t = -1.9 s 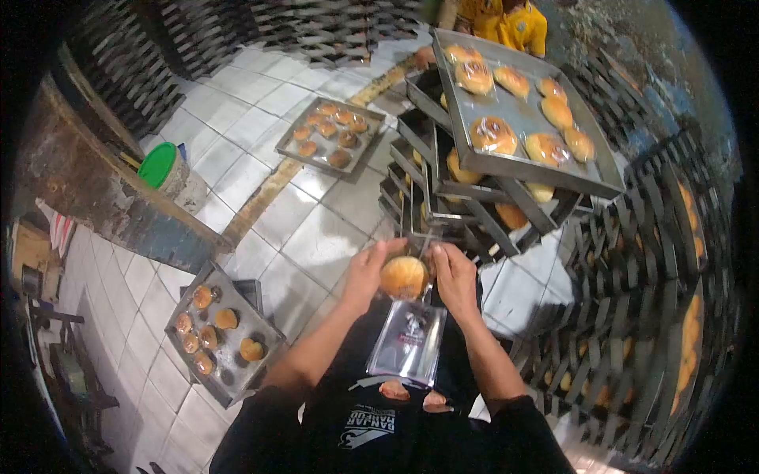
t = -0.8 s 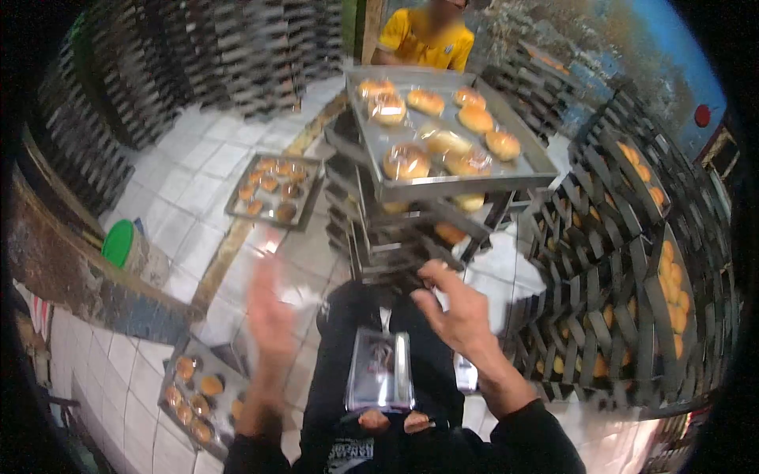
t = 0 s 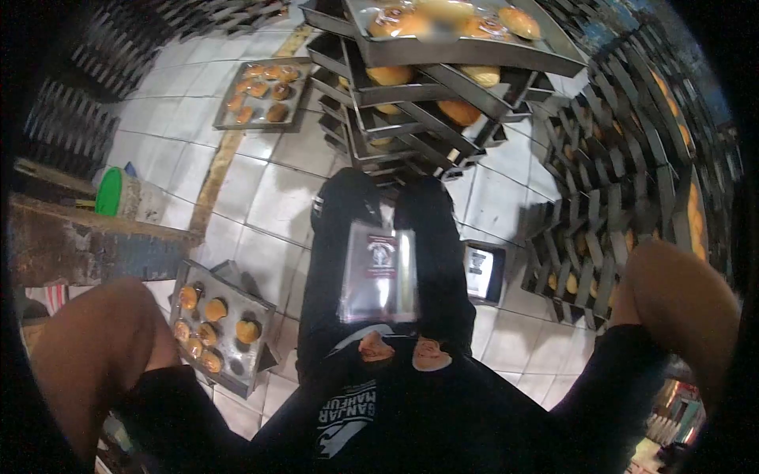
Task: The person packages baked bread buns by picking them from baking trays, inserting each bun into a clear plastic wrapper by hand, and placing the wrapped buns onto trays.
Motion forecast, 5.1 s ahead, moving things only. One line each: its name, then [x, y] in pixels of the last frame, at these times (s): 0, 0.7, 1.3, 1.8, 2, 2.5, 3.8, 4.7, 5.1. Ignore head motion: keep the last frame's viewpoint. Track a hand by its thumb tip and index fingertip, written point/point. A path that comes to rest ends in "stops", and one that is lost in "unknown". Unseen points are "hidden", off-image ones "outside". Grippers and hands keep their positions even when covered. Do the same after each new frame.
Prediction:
round bread bun: hidden hidden hidden hidden hidden hidden [454, 69] [389, 191] [331, 172]
clear plastic wrapper: hidden hidden hidden hidden hidden [353, 194] [346, 163] [348, 146] [320, 155]
right hand: [585, 288]/[626, 185] [548, 310]/[589, 174] [564, 270]/[597, 142] [453, 256]/[445, 227] [416, 289]/[419, 238] [442, 12]/outside [449, 60]/[474, 58] [402, 209]/[392, 193] [342, 214]/[327, 184]

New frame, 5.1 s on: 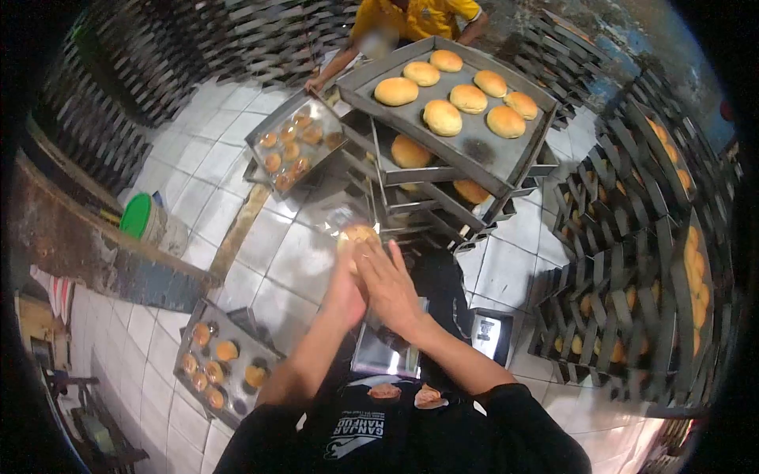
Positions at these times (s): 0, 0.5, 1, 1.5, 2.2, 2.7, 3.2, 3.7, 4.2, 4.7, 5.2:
round bread bun: [357, 242] [366, 221] [349, 233] [371, 272] [377, 268] [478, 152] stops
clear plastic wrapper: [347, 225] [366, 229] [352, 241] [370, 268] [377, 267] [478, 152] stops
round bread bun: [442, 116] [442, 116] [442, 116] [442, 116] [442, 116] [442, 116] [442, 116] [454, 126] [321, 267] [233, 382] [220, 357]
clear plastic wrapper: hidden hidden hidden hidden hidden hidden [382, 268] [363, 261] [288, 261] [228, 392] [216, 370]
left hand: [348, 245]/[363, 233] [333, 219]/[368, 210] [316, 226]/[343, 218] [348, 245]/[364, 249] [344, 264]/[347, 276] [377, 318]/[386, 305] [365, 286]/[371, 291] [356, 276]/[367, 282] [286, 285]/[297, 267] [228, 396]/[232, 387] [224, 376]/[227, 374]
right hand: [366, 280]/[355, 253] [368, 281]/[364, 271] [364, 347]/[386, 339] [390, 243]/[390, 248] [397, 278]/[396, 273] [452, 284]/[462, 255] [443, 106]/[446, 100] [451, 127]/[460, 113] [319, 266]/[317, 252] [325, 279]/[327, 261] [312, 281]/[333, 266]

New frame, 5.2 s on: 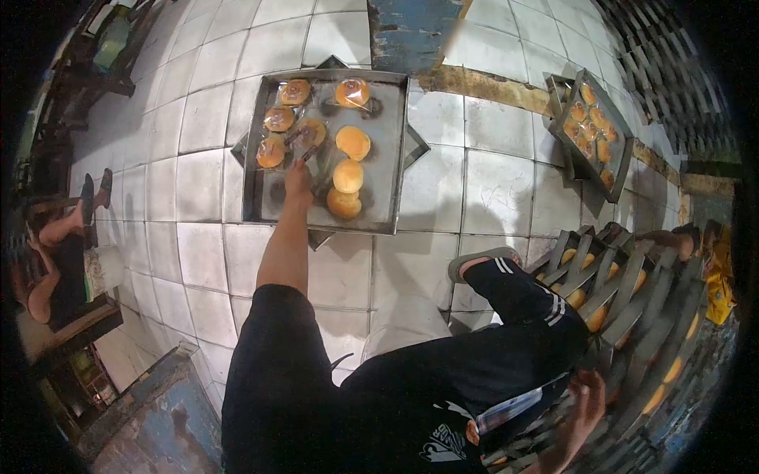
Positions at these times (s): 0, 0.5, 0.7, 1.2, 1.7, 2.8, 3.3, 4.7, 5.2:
clear plastic wrapper: [304, 145] [269, 163] [359, 182] [686, 303] [610, 347] [612, 305] [615, 336] [582, 336] [618, 368]
wrapped bread bun: [270, 152] [273, 159] [293, 170] [685, 358] [669, 368] stops
round bread bun: [650, 403] [650, 403] [650, 403] [650, 403] [648, 390] [606, 366] [628, 366] [581, 353] [621, 374]
left hand: [303, 160]/[307, 161] [275, 173]/[277, 175] [304, 179]/[305, 170] [692, 361]/[688, 356] [617, 344]/[609, 346] [621, 345]/[616, 352] [635, 344]/[632, 352] [631, 328]/[618, 336] [635, 377]/[638, 368]
right hand: [588, 382]/[589, 370] [591, 404]/[591, 395] [582, 406]/[588, 393] [588, 433]/[600, 419] [654, 395]/[646, 397] [581, 393]/[608, 385] [609, 407]/[628, 400] [627, 374]/[609, 378] [617, 430]/[610, 427]

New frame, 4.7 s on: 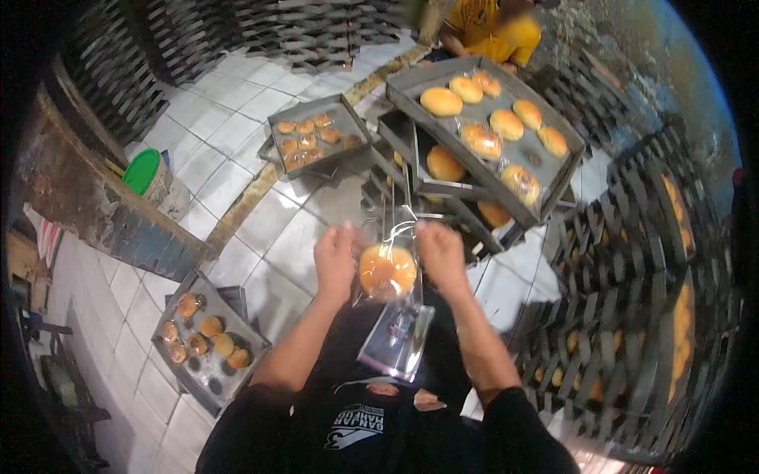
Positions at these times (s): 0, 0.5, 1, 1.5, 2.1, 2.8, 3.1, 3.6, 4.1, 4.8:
clear plastic wrapper: [387, 258] [448, 220] [554, 148] stops
round bread bun: [387, 270] [450, 220] [554, 148] stops
round bread bun: [441, 102] [441, 102] [441, 102] [441, 102] [445, 63] [388, 248] [384, 233] [363, 217] [376, 232] [383, 272]
clear plastic wrapper: hidden hidden [403, 330] [390, 256] [364, 220] [368, 206] [372, 217] [363, 225] [377, 241] [384, 278]
left hand: [349, 226]/[356, 240] [392, 231]/[402, 218] [397, 334]/[411, 319] [373, 271]/[382, 278] [354, 230]/[368, 235] [375, 225]/[398, 224] [368, 217]/[390, 208] [334, 203]/[373, 197] [347, 216]/[375, 214] [360, 247]/[391, 249]
right hand: [420, 226]/[419, 248] [486, 248]/[482, 255] [440, 338]/[444, 322] [491, 108]/[489, 107] [439, 69]/[456, 53] [393, 289]/[392, 256] [400, 265]/[394, 232] [387, 346]/[395, 339] [377, 300]/[393, 304] [399, 293]/[405, 271]

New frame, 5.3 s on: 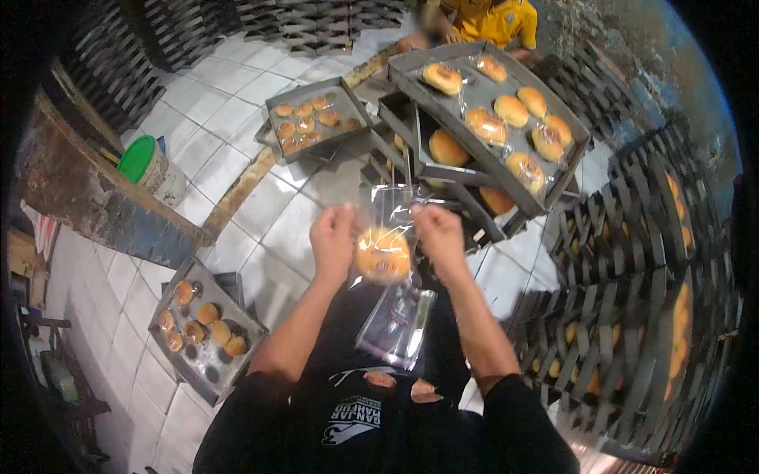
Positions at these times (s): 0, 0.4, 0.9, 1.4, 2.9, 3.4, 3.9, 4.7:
round bread bun: [383, 255] [394, 250] [482, 75] stops
clear plastic wrapper: [384, 241] [394, 250] [482, 75] stops
round bread bun: [511, 110] [511, 110] [511, 110] [511, 110] [386, 213] [376, 213] [387, 266] [480, 143]
clear plastic wrapper: hidden hidden [387, 319] [373, 248] [387, 222] [377, 223] [386, 258] [478, 145]
left hand: [348, 208]/[357, 220] [360, 244]/[364, 255] [389, 307]/[400, 291] [380, 253]/[384, 264] [381, 225]/[397, 215] [345, 192]/[378, 190] [365, 229]/[380, 230] [412, 226]/[412, 205]
right hand: [416, 209]/[415, 230] [420, 265]/[412, 258] [452, 239]/[459, 215] [556, 124]/[564, 110] [398, 255]/[386, 224] [373, 342]/[387, 336] [407, 240]/[411, 246] [516, 197]/[518, 190]

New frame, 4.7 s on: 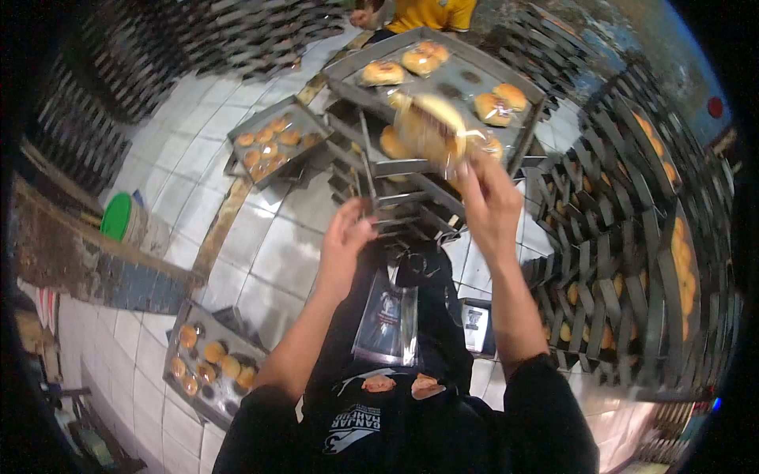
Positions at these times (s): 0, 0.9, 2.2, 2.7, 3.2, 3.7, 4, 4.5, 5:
round bread bun: [429, 128] [445, 91] stops
clear plastic wrapper: [429, 130] [445, 91] stops
round bread bun: [510, 96] [510, 96] [519, 71] [387, 242] [343, 252] [332, 218] [325, 219] [357, 267] [351, 270]
clear plastic wrapper: hidden [395, 304] [311, 245] [352, 222] [328, 229] [331, 220] [326, 227] [353, 259] [351, 268]
left hand: [370, 226]/[368, 206] [367, 316]/[369, 289] [303, 245]/[310, 249] [340, 208]/[353, 210] [320, 243]/[342, 233] [311, 216]/[337, 202] [285, 214]/[319, 201] [328, 235]/[346, 241] [325, 277]/[331, 287]
right hand: [465, 173]/[466, 166] [425, 280]/[422, 276] [518, 72]/[523, 71] [401, 260]/[396, 250] [359, 283]/[340, 255] [356, 254]/[336, 232] [357, 366]/[363, 359] [371, 232]/[377, 237] [379, 277]/[377, 290]

